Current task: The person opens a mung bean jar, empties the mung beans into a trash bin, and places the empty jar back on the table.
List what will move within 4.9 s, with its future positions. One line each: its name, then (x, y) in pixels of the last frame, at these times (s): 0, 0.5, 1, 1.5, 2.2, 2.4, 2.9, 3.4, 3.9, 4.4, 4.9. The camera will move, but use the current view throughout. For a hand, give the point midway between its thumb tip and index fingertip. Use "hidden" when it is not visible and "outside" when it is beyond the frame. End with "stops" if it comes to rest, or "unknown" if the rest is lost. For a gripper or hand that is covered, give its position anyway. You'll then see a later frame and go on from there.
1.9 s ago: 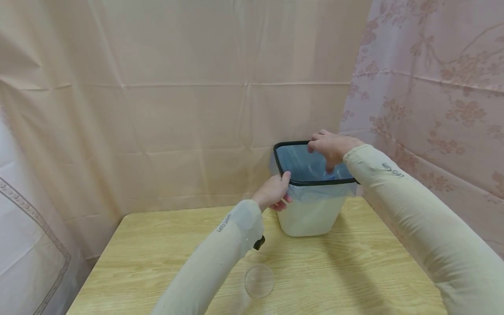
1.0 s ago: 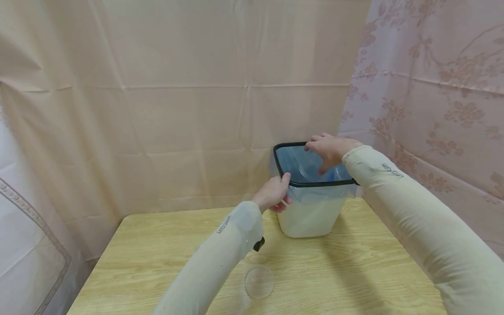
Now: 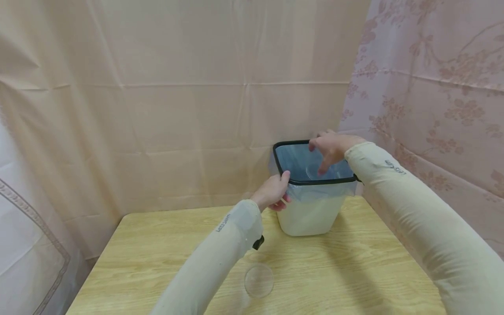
right hand: (314, 162) (309, 161) (309, 161) (312, 161) (321, 162) (320, 165) (318, 162) (319, 161) (319, 159) (317, 161) (321, 150)

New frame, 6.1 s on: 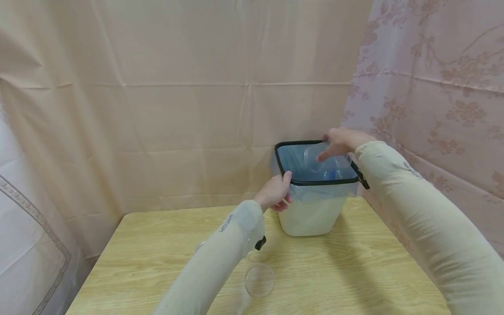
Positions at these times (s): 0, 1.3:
right hand: (322, 150) (334, 146)

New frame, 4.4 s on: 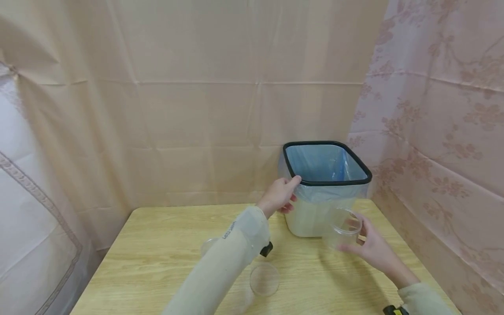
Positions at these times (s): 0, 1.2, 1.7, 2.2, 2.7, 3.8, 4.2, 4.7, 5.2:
wide clear plastic jar: (342, 231) (337, 246) stops
left hand: (299, 184) (300, 184) (299, 185) (300, 185) (299, 185) (300, 191) (291, 202) (275, 208) (259, 219)
right hand: (344, 227) (340, 245) (338, 245) (337, 246) (337, 246) (337, 237) (334, 233) (319, 229) (304, 230)

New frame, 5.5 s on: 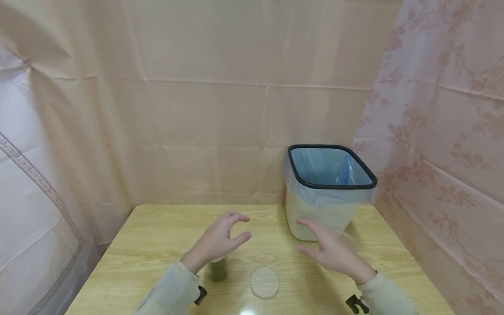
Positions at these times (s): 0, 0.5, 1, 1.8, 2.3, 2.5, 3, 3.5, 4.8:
small lidded jar of mung beans: (217, 262) (217, 262) (217, 262) (217, 262) (223, 258) (223, 258) (223, 256) (226, 257) (257, 269)
left hand: (251, 227) (231, 237) (216, 244) (212, 255) (217, 258) (218, 259) (219, 257) (220, 258) (236, 266)
right hand: (298, 234) (284, 236) (270, 243) (244, 249) (239, 251) (239, 250) (239, 248) (243, 248) (246, 252)

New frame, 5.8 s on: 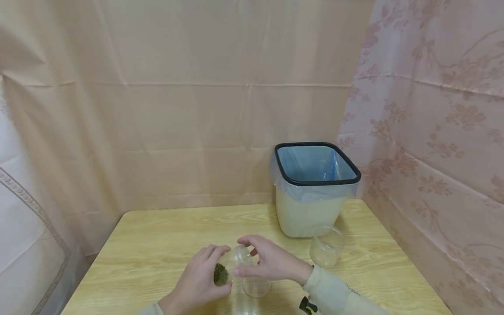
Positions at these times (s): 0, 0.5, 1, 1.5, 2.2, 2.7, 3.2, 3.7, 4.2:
small lidded jar of mung beans: (232, 266) (233, 268) (235, 272) (237, 276) (238, 280) (237, 282) (237, 284) stops
left hand: (231, 266) (234, 269) (235, 274) (237, 281) (237, 283) (237, 285) (236, 287) stops
right hand: (237, 255) (238, 261) (242, 265) (245, 268) (245, 272) (244, 274) (244, 277) (244, 280) (245, 281)

